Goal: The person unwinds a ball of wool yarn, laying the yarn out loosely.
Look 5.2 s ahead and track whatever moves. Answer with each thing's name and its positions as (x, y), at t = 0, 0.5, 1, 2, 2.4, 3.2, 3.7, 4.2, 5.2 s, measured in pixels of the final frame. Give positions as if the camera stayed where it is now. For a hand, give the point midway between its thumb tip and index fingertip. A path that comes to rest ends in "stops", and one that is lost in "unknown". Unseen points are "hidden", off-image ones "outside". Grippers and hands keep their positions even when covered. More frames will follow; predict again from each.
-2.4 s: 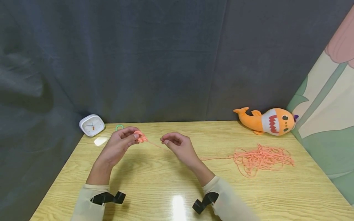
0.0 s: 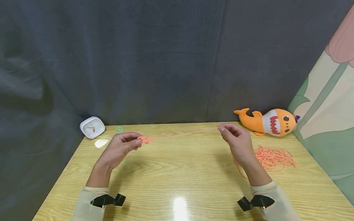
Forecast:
left hand: (146, 140) (145, 139) (145, 140) (143, 138) (141, 137) (139, 136) (144, 138) stops
right hand: (224, 128) (244, 120) (262, 116) (310, 116) (332, 120) (341, 126) (330, 124) (295, 116) (196, 129)

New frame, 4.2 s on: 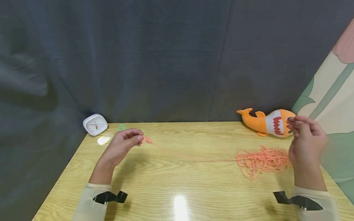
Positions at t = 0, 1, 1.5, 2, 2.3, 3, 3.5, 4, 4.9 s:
right hand: (300, 117) (198, 128) (173, 139) (167, 149) (172, 149) (194, 141) (211, 134) (229, 126) (247, 120)

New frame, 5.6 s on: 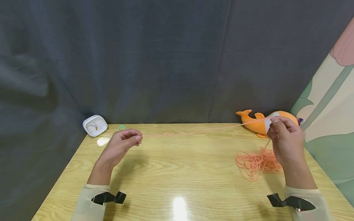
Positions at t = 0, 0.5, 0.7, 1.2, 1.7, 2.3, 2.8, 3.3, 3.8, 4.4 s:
coral-orange wool yarn: (143, 136) (141, 136) (143, 137) (147, 139) (148, 139) (148, 139) (151, 140) (167, 139) (213, 131) (255, 161)
left hand: (145, 136) (143, 136) (145, 137) (149, 138) (150, 138) (150, 138) (150, 138) (149, 138) (151, 139) (153, 139)
right hand: (276, 120) (282, 126) (277, 132) (263, 132) (219, 128) (172, 137) (158, 144) (174, 139) (219, 131) (263, 138)

